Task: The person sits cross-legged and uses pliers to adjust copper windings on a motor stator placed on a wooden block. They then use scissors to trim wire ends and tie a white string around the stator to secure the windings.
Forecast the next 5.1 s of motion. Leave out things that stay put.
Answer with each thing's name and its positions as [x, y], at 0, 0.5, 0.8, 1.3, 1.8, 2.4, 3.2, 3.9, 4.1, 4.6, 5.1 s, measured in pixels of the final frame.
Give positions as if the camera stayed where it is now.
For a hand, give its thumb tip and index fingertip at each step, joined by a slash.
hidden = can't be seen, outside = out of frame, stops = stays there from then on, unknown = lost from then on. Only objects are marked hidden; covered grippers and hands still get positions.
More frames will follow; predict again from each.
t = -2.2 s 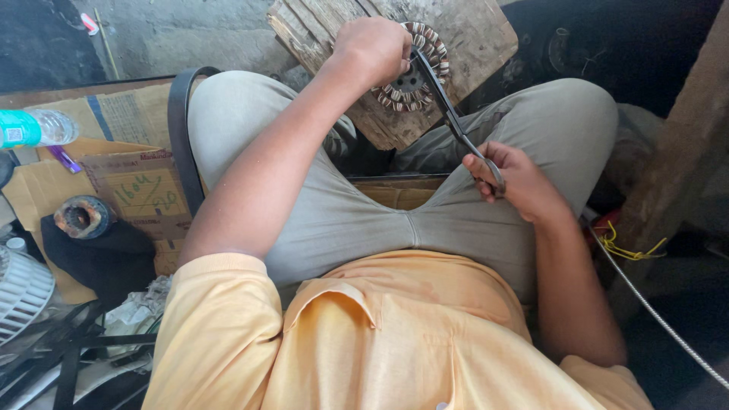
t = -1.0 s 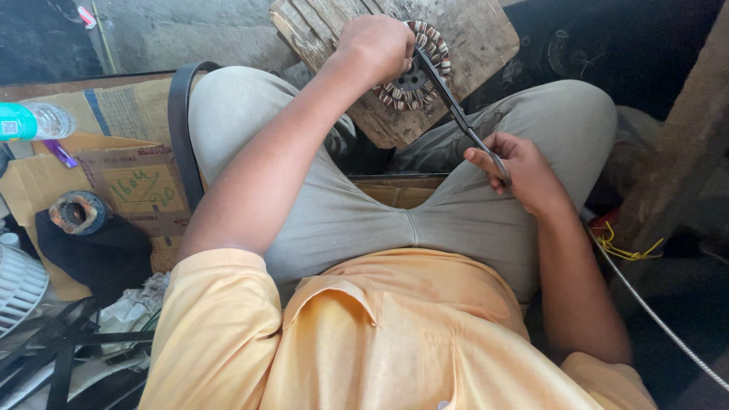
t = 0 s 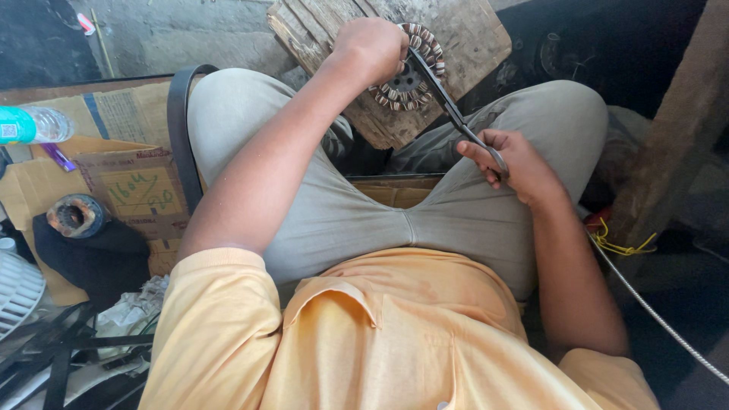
large metal scissors: [452, 110] [480, 94] [464, 6] outside outside stops
left hand: [392, 70]/[395, 63] [397, 38]/[392, 37] [409, 0]/outside outside outside outside outside outside outside outside outside
right hand: [458, 146]/[474, 160] [473, 143]/[485, 152] [467, 54]/[486, 36] [433, 4]/outside outside outside outside outside outside outside outside

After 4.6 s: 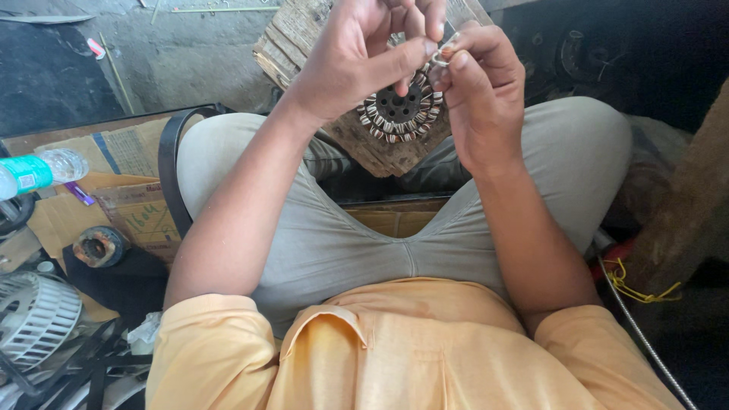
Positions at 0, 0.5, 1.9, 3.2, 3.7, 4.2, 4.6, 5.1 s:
short white string: [442, 52] [446, 49] [438, 44] [441, 34] [434, 43] [430, 39] [438, 24] [442, 26]
left hand: [427, 47]/[423, 25] [428, 53]/[419, 19] [421, 46]/[408, 33] [429, 43]/[412, 32] [431, 50]/[419, 38] [426, 40]/[405, 24] [411, 16]/[406, 17] [425, 37]/[413, 28]
right hand: [460, 58]/[456, 60] [453, 57]/[453, 57] [442, 60]/[450, 65] [454, 46]/[460, 58] [443, 46]/[447, 57] [447, 40]/[458, 59] [454, 38]/[459, 47] [449, 45]/[455, 57]

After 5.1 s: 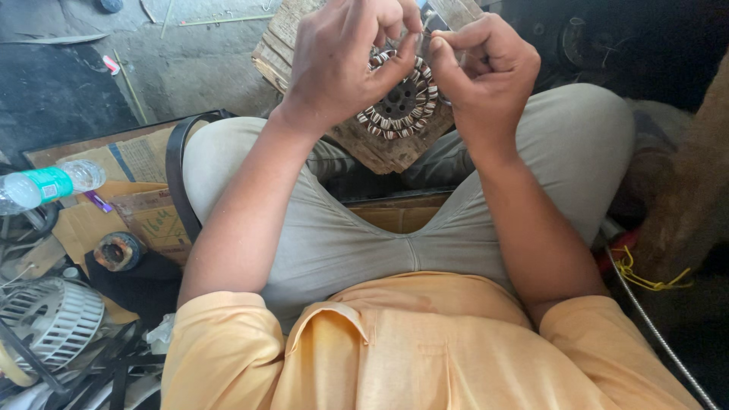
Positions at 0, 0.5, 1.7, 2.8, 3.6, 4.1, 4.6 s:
short white string: [427, 23] [421, 40] [428, 31] [420, 29] [427, 28] [425, 25] [432, 11]
left hand: [411, 35]/[395, 26] [411, 41]/[400, 40] [411, 38]/[398, 34] [417, 31]/[404, 13] [419, 32]/[411, 13] [414, 23]/[388, 6] [425, 22]/[414, 0]
right hand: [437, 41]/[443, 52] [429, 46]/[441, 63] [436, 37]/[443, 46] [437, 31]/[443, 42] [439, 30]/[451, 44] [441, 27]/[457, 45] [444, 17]/[449, 31]

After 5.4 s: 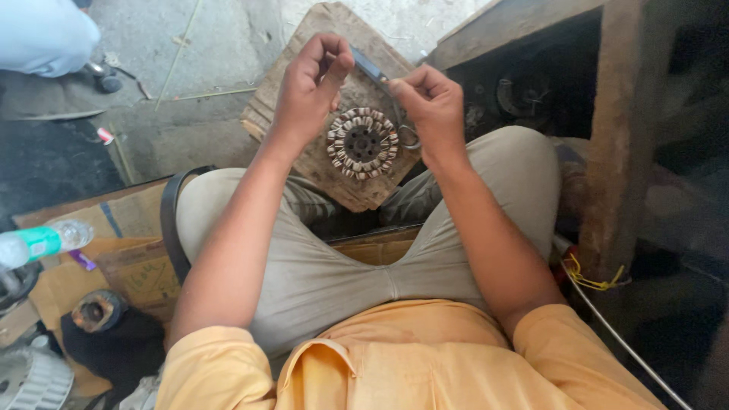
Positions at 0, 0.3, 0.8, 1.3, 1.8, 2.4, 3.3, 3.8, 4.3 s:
left hand: [353, 56]/[349, 60] [325, 43]/[332, 55] [293, 34]/[271, 18] [377, 106]/[372, 97] [368, 87]/[363, 87] [371, 93]/[364, 85] [372, 95]/[361, 76] [372, 92]/[356, 77] [369, 93]/[352, 82]
right hand: [395, 82]/[401, 93] [401, 79]/[407, 91] [405, 82]/[409, 92] [387, 94]/[390, 98] [379, 96]/[379, 100] [378, 96]/[381, 93] [382, 103]/[380, 104] [381, 99]/[381, 99] [381, 97]/[382, 97]

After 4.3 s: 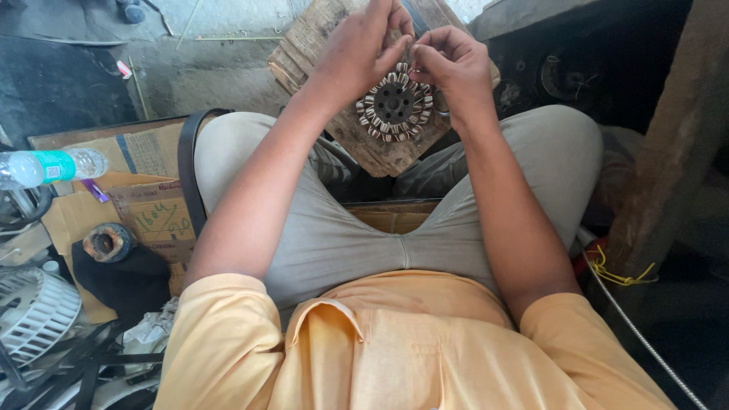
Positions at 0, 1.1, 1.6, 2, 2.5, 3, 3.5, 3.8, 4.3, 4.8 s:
left hand: [406, 39]/[390, 23] [408, 36]/[396, 19] [405, 44]/[397, 21] [411, 47]/[395, 25] [414, 122]/[395, 61] [427, 131]/[410, 64] [418, 129]/[411, 64] [420, 128]/[410, 63] [418, 128]/[411, 62] [432, 128]/[409, 63]
right hand: [417, 47]/[418, 48] [415, 47]/[415, 51] [420, 46]/[420, 43] [414, 53]/[415, 49] [452, 74]/[452, 69] [428, 66]/[429, 63] [435, 59]/[435, 57] [433, 62]/[434, 60] stops

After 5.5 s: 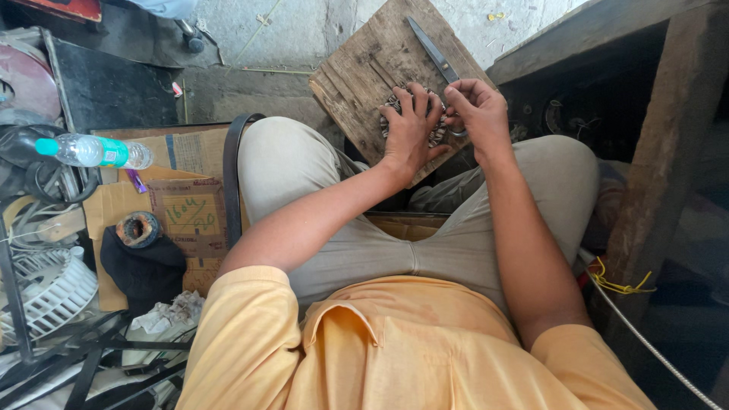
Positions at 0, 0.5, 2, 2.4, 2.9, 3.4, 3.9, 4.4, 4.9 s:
round motor stator with copper windings: [413, 118] [413, 119] [415, 118] [409, 98] [375, 74] [411, 119] stops
left hand: [444, 147]/[427, 92] [442, 146]/[427, 93] [434, 154]/[432, 89] [436, 125]/[409, 66] [390, 48]/[371, 41] [427, 91]/[422, 94] [430, 100]/[420, 89] [425, 85]/[409, 83] [443, 92]/[433, 86]

